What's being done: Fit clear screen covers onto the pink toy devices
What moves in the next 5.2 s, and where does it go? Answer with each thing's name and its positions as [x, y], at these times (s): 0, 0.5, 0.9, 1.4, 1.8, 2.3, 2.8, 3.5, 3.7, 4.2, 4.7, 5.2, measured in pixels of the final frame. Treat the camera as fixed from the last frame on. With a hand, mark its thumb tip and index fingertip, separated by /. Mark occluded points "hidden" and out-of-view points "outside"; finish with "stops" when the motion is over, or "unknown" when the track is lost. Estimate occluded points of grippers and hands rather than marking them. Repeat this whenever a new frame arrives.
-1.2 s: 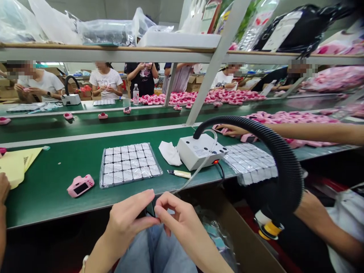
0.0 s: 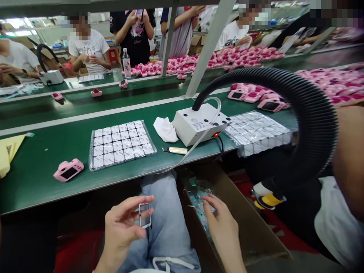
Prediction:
pink toy camera: [69, 170] [69, 170] [69, 170] [69, 170] [69, 170] [69, 170] [69, 170] [69, 170] [69, 170] [114, 194] [166, 221] [240, 206]
clear black-rimmed screen cover: [145, 215] [144, 226] [138, 234] [137, 238] [135, 240] [132, 240] [151, 257] [142, 225] [141, 224] [242, 216] [235, 202] [283, 269]
left hand: [145, 232]/[143, 196] [147, 249]/[150, 209] [141, 256]/[144, 216] [139, 270]/[140, 217] outside/[139, 219] [140, 270]/[135, 218] outside/[158, 247] [135, 239]/[135, 214] [133, 240]/[131, 212] unknown
right hand: [202, 195]/[199, 197] [150, 215]/[146, 221] [147, 222]/[140, 230] [150, 230]/[142, 234] [137, 232]/[142, 239] [149, 227]/[150, 240] [203, 197]/[211, 205] [141, 242]/[139, 204] [141, 232]/[136, 202] [258, 216]/[237, 205] [248, 204]/[230, 193] outside/[271, 250]

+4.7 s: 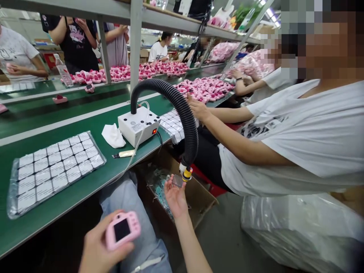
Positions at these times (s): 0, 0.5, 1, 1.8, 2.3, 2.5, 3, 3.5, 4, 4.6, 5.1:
pink toy camera: [123, 230] [178, 184] [125, 245] [87, 270] outside outside [40, 259] [66, 255] [64, 252] [17, 208] [103, 122]
clear black-rimmed screen cover: [177, 182] [205, 218] [126, 245] [83, 272] outside outside [34, 263] hidden hidden [3, 213] hidden
white wiping cloth: [113, 135] [113, 135] [113, 135] [113, 135] [113, 135] [113, 135] [106, 135] [83, 240] [83, 255] [37, 170] [51, 172]
left hand: [142, 236]/[131, 209] [186, 196]/[176, 176] [138, 258]/[131, 218] outside/[85, 241] outside/[80, 245] outside/[84, 241] [49, 261]/[35, 242] [62, 259]/[51, 231] [63, 259]/[48, 236] [0, 212]/outside outside
right hand: [183, 180]/[173, 176] [212, 216]/[200, 208] [129, 249]/[123, 233] outside/[67, 268] outside outside/[62, 267] [103, 146]/[101, 136] [50, 255]/[67, 226] outside/[61, 230] outside [91, 123]/[95, 113]

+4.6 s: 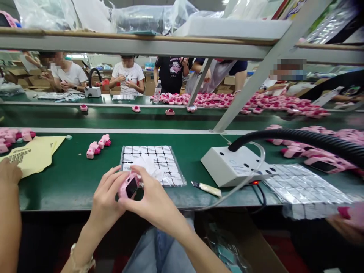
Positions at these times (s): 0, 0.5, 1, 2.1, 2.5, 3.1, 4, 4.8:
pink toy camera: [130, 187] [182, 143] [211, 144] stops
pink toy camera: [93, 149] [95, 151] [118, 179] outside [125, 272] [99, 186] stops
white wiping cloth: [147, 167] [146, 170] [146, 170] [146, 170] [146, 170] [144, 168] [197, 168] [197, 168]
left hand: [127, 186]/[132, 174] [99, 154]/[97, 141] [129, 180]/[121, 164] outside/[157, 243] outside/[133, 258] [103, 195]/[93, 186] [142, 175]/[141, 170] [138, 173]/[133, 169]
right hand: [128, 188]/[131, 166] [178, 141]/[183, 134] [124, 191]/[119, 173] outside [225, 249]/[226, 262] [153, 170]/[146, 166] [154, 166]/[156, 169] [126, 157]/[128, 158]

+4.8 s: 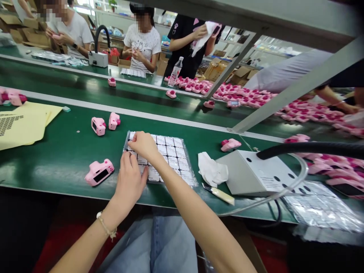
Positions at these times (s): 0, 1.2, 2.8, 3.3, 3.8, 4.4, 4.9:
pink toy camera: [100, 172] [100, 172] [100, 172] [100, 172] [100, 172] [100, 172] [149, 218]
pink toy camera: [114, 121] [114, 121] [114, 121] [111, 118] [212, 133] [232, 139] [232, 139]
pink toy camera: [98, 126] [98, 126] [98, 126] [97, 122] [156, 129] [217, 136] [217, 136]
clear black-rimmed screen cover: [133, 137] [161, 197] [157, 246] hidden hidden [171, 262] outside
left hand: [143, 164]/[138, 158] [167, 205]/[163, 181] [161, 262]/[154, 229] unknown
right hand: [132, 143]/[133, 144] [171, 200]/[162, 202] [237, 253]/[233, 261] [91, 126]/[89, 113] [184, 124]/[187, 114] outside/[162, 230] outside

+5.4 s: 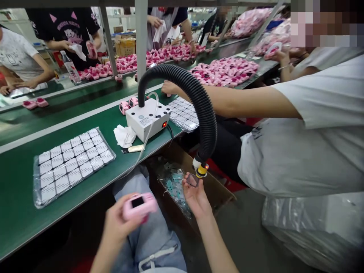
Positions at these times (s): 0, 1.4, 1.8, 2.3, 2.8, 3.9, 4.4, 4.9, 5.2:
pink toy camera: [140, 206] [126, 236] [68, 243] [67, 256] [71, 261] [107, 118] [117, 116] stops
pink toy camera: hidden hidden outside outside outside outside [0, 175] [14, 235] [46, 262]
clear black-rimmed screen cover: [192, 180] [122, 238] [58, 248] [52, 259] hidden hidden hidden hidden hidden
white wiping cloth: [124, 136] [124, 136] [118, 135] [74, 229] [83, 252] [81, 176] stops
left hand: [144, 201]/[142, 196] [127, 258]/[127, 215] [66, 257]/[59, 228] [67, 251]/[40, 238] [76, 252]/[65, 237] outside [32, 170]/[30, 165] [24, 255]/[37, 203] outside/[62, 226]
right hand: [200, 179]/[188, 174] [109, 256]/[112, 233] [116, 140]/[114, 135] [49, 264]/[49, 223] outside/[68, 229] [97, 119]/[103, 114] [44, 172]/[5, 174] [40, 245]/[53, 218] [73, 267]/[76, 268]

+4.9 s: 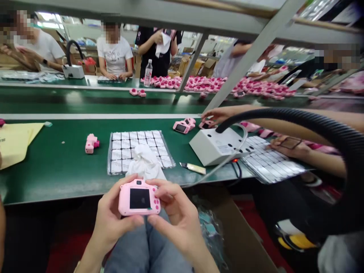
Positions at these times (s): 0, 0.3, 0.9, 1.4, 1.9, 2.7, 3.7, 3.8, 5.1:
pink toy camera: [139, 199] [150, 235] [161, 269] outside [148, 249] [134, 231] [143, 255] [144, 259] outside
small cream-handled knife: [193, 168] [193, 168] [193, 168] [193, 168] [193, 168] [185, 163] [173, 257] [174, 259] [182, 265]
left hand: [139, 218]/[134, 177] [158, 263]/[153, 210] [171, 272]/[169, 251] outside/[165, 261] [136, 255]/[151, 218] [133, 247]/[129, 208] outside/[138, 232] outside/[139, 234] outside/[155, 245]
right hand: [149, 217]/[155, 200] [156, 253]/[160, 256] outside [200, 232]/[203, 250] unknown

